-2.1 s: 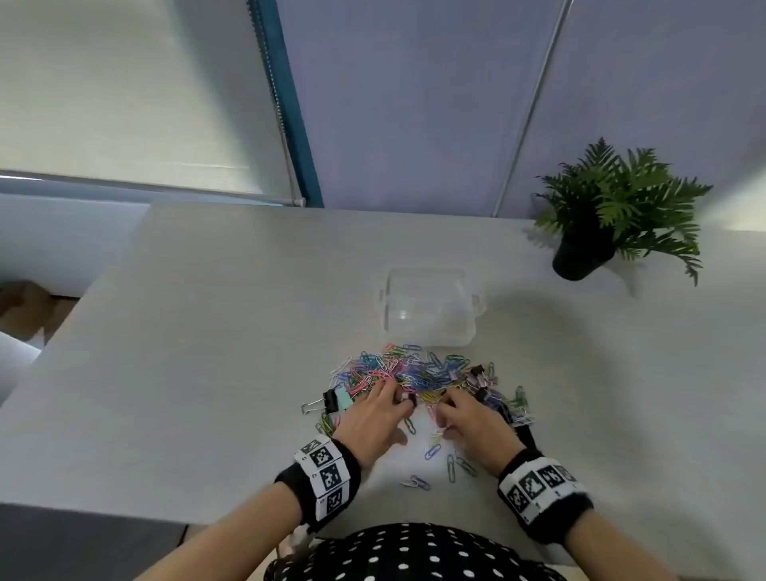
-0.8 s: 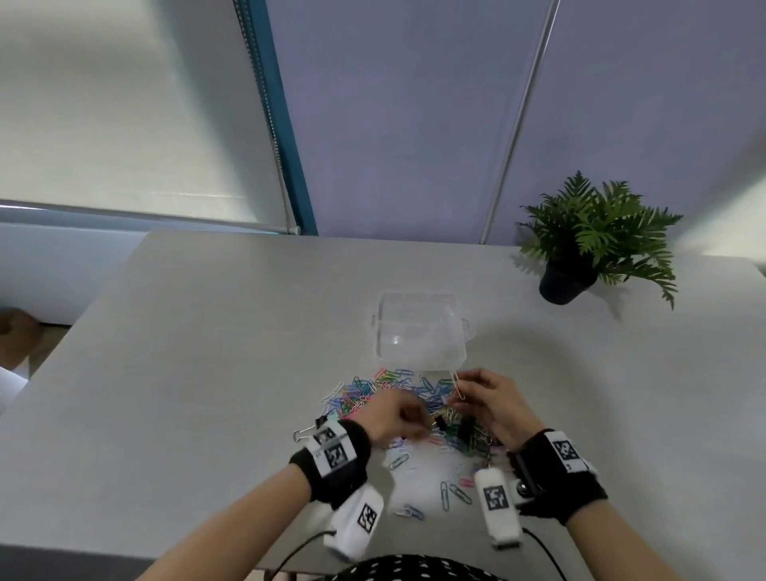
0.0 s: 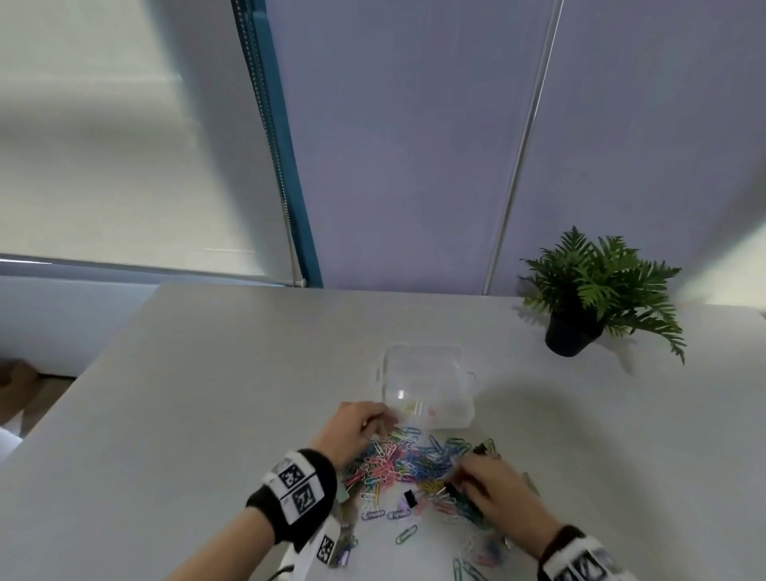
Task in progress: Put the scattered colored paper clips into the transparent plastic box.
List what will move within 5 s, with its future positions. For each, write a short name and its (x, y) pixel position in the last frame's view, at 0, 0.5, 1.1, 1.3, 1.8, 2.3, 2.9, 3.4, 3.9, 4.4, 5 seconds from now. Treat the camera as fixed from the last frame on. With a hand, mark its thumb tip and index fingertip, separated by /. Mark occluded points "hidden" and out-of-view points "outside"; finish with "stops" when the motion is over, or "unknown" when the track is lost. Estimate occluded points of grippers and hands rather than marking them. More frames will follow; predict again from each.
left hand: (379, 417)/(397, 418) (437, 568)/(444, 560) (448, 527)/(457, 522) (446, 526)/(457, 507) (447, 529)/(459, 526) (419, 430)/(418, 436) (404, 513)/(396, 510) (409, 578)/(409, 576) (414, 531)/(418, 517) (414, 535)/(419, 512) (375, 509)/(377, 503)
right hand: (461, 481)/(447, 485) (469, 572)/(461, 530) (484, 541)/(492, 540) (505, 554)/(516, 553) (486, 551)/(487, 538) (474, 449)/(478, 446) (478, 509)/(482, 505) (484, 562)/(494, 551) (464, 554)/(466, 546) (464, 568)/(465, 560) (442, 524)/(440, 522)

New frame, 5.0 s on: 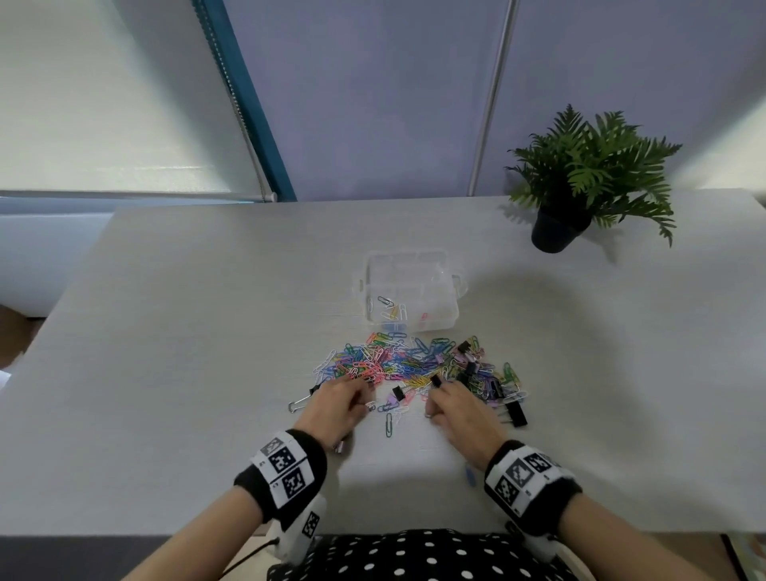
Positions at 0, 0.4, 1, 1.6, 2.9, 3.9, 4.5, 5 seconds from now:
left hand: (364, 405)/(367, 400) (383, 411)/(390, 393) (370, 429)/(389, 425) (358, 440)/(394, 413) (385, 427)/(410, 410) (380, 304)/(385, 297) (396, 372)/(401, 350) (382, 365)/(384, 358)
right hand: (428, 411)/(426, 409) (400, 411)/(396, 400) (405, 408)/(404, 401) (449, 436)/(454, 435) (479, 493)/(468, 468) (429, 300)/(417, 295) (413, 378)/(406, 343) (421, 372)/(419, 366)

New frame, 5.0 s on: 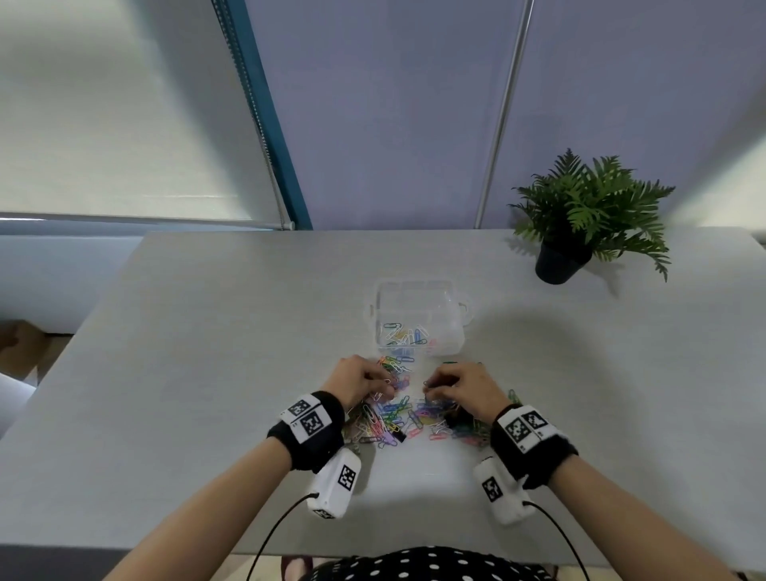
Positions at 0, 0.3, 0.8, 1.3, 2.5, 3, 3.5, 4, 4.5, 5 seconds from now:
large black binder clip: hidden hidden hidden (520, 448) hidden (494, 457) stops
bunch of colored paper clips: (407, 385) (411, 374) (411, 332) stops
left hand: (390, 388)/(393, 381) (392, 375)/(398, 371) (390, 335)/(407, 323) (453, 424)/(483, 398) (431, 424)/(442, 404) (431, 402)/(434, 399) (404, 363)/(420, 355) (416, 357)/(429, 357) (432, 402)/(433, 386) (433, 397)/(433, 393)
right hand: (428, 395)/(427, 390) (430, 372)/(429, 368) (434, 325)/(427, 315) (492, 424)/(491, 381) (453, 438)/(456, 423) (454, 407)/(459, 404) (453, 370)/(453, 366) (456, 338)/(442, 334) (453, 411)/(453, 395) (455, 404)/(456, 397)

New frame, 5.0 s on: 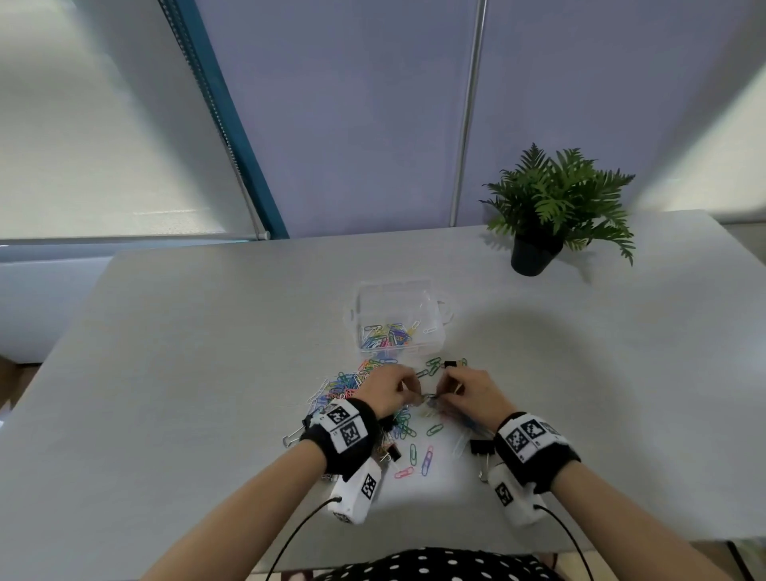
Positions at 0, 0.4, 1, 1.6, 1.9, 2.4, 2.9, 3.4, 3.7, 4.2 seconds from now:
left hand: (418, 397)/(417, 393) (384, 337)/(389, 335) (406, 420)/(418, 405) (447, 420)/(447, 400) (437, 412)/(439, 400) (398, 345)/(398, 347) (403, 356)/(411, 356) (425, 465)/(429, 415) (423, 431)/(429, 414) (426, 420)/(430, 404)
right hand: (439, 402)/(440, 396) (423, 346)/(426, 343) (476, 412)/(467, 401) (469, 425)/(469, 402) (465, 417)/(465, 405) (446, 364)/(446, 362) (448, 354)/(436, 354) (466, 420)/(464, 403) (459, 425)/(458, 409) (459, 420)/(455, 413)

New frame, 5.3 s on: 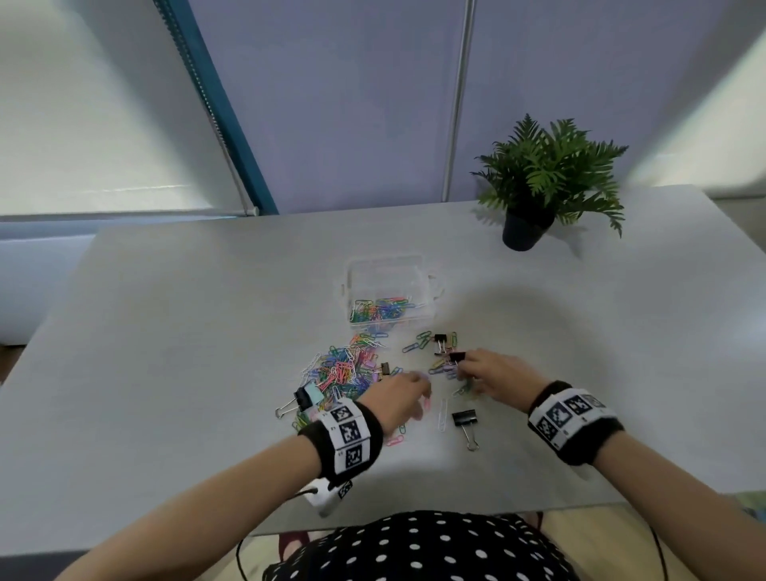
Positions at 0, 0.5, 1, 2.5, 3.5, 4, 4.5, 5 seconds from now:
left hand: (419, 409)/(427, 395) (429, 406)/(434, 380) (418, 391)/(422, 383) (397, 383)/(407, 381) (399, 390)/(401, 383) (411, 395)/(416, 385) (405, 383)/(406, 379) (408, 379)/(411, 369)
right hand: (475, 381)/(461, 376) (472, 392)/(469, 384) (481, 388)/(480, 375) (415, 290)/(405, 285) (424, 397)/(420, 394) (460, 391)/(460, 385) (456, 388)/(452, 381) (448, 387)/(448, 386)

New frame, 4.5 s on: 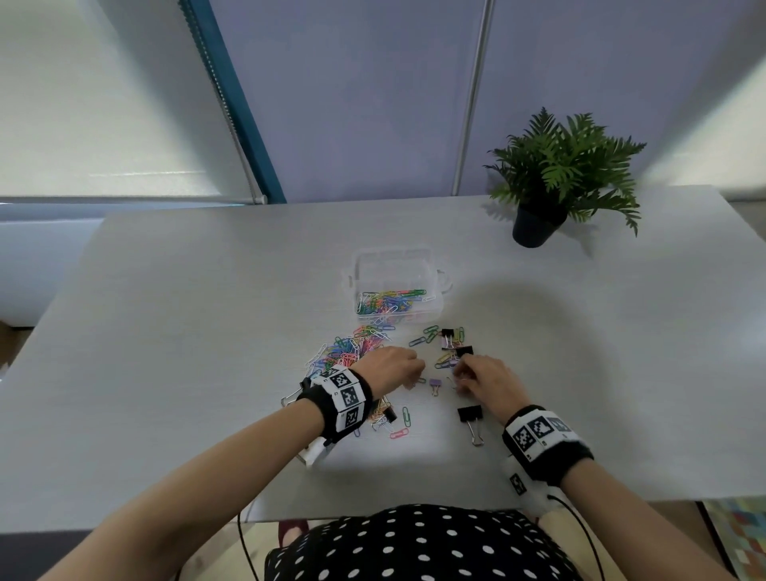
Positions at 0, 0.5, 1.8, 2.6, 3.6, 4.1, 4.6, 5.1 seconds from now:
small black binder clip: (464, 351) (464, 351) (464, 351) (438, 370) (440, 380) stops
left hand: (411, 376)/(412, 372) (414, 373)/(417, 362) (366, 288)/(378, 282) (411, 340)/(423, 332) (417, 333)/(421, 317) (426, 340)/(422, 339) (385, 291)/(395, 293) (417, 325)/(427, 328)
right hand: (462, 383)/(458, 376) (454, 381)/(454, 380) (468, 314)/(457, 315) (437, 383)/(433, 373) (459, 355)/(455, 347) (461, 347)/(450, 343) (445, 357)/(443, 351) (448, 356)/(441, 353)

